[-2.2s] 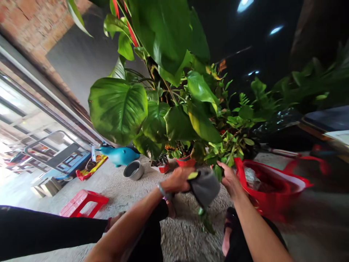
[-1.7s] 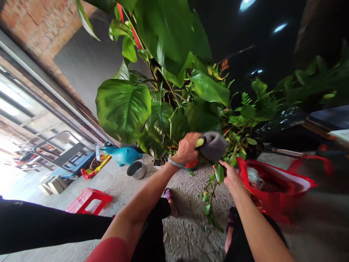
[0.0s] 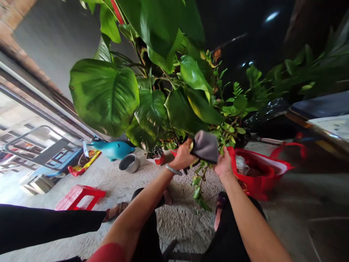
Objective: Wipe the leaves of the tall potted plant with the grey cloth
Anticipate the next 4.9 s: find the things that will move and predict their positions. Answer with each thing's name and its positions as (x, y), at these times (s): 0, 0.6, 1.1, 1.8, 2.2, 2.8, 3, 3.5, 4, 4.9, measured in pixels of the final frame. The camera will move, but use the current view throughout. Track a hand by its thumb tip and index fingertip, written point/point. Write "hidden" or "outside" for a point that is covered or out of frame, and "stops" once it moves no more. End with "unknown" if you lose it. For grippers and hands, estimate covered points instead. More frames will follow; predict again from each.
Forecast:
grey and yellow cloth: (205, 146) (193, 137) (145, 123) (145, 137) (177, 142) (187, 142) (194, 157) (188, 149) (183, 157) (172, 176)
trailing small-leaved plant branch: (206, 167) (209, 158) (205, 160) (203, 160) (207, 161) (207, 161) (209, 160) (203, 166) (198, 156) (197, 161)
left hand: (195, 156)/(195, 148) (181, 143)/(181, 137) (141, 134)/(136, 130) (141, 146)/(136, 143) (168, 147)/(166, 141) (177, 144)/(177, 139) (184, 161)/(187, 155) (182, 157)/(179, 152) unknown
right hand: (221, 145)/(214, 146) (220, 146)/(213, 146) (214, 148)/(211, 145) (209, 150)/(207, 147) (212, 150)/(210, 149) (212, 151)/(212, 149) (211, 151)/(213, 150) (209, 149)/(208, 148) (203, 149)/(200, 150) (199, 152)/(196, 154)

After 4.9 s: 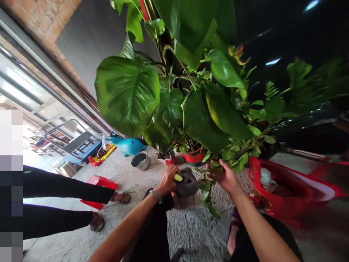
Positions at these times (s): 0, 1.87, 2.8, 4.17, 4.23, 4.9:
grey and yellow cloth: (187, 183) (212, 176) (170, 135) (204, 109) (208, 127) (227, 172)
trailing small-leaved plant branch: (214, 170) (231, 156) (220, 171) (216, 170) (215, 170) (209, 192)
left hand: (181, 170)/(181, 172) (200, 165)/(204, 166) (160, 144)/(157, 144) (189, 130)/(185, 127) (195, 140)/(193, 138) (207, 170)/(209, 164)
right hand: (217, 159)/(214, 161) (220, 160)/(219, 161) (222, 161)/(224, 161) (223, 160)/(222, 160) (224, 159)/(223, 159) (232, 155)/(224, 155)

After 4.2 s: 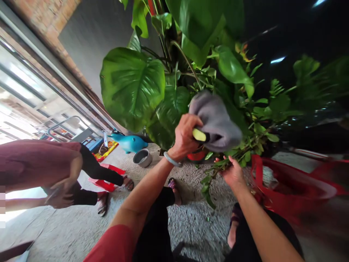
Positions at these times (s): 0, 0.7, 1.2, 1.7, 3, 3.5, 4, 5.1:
grey and yellow cloth: (214, 123) (231, 168) (210, 155) (200, 183) (112, 145) (135, 145) (143, 163) (191, 182)
trailing small-leaved plant branch: (220, 166) (214, 186) (205, 209) hidden (125, 191) stops
left hand: (200, 136)/(198, 134) (211, 166)/(213, 160) (194, 167)/(190, 161) (185, 179)/(182, 176) (108, 152)/(104, 152) (133, 151)/(133, 147) (142, 166)/(142, 161) (189, 209)/(190, 190)
right hand: (227, 156)/(226, 156) (236, 152)/(227, 152) (229, 174)/(219, 174) unknown

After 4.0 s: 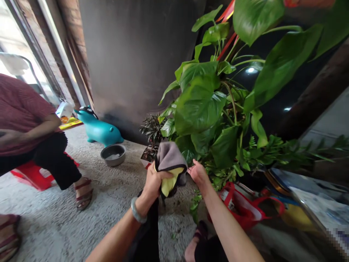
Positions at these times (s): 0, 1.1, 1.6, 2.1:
grey and yellow cloth: (171, 167) (211, 196) (249, 156) (286, 138)
left hand: (173, 170)/(167, 164) (210, 222)/(214, 204) (190, 198)/(186, 192) (180, 188)/(177, 185)

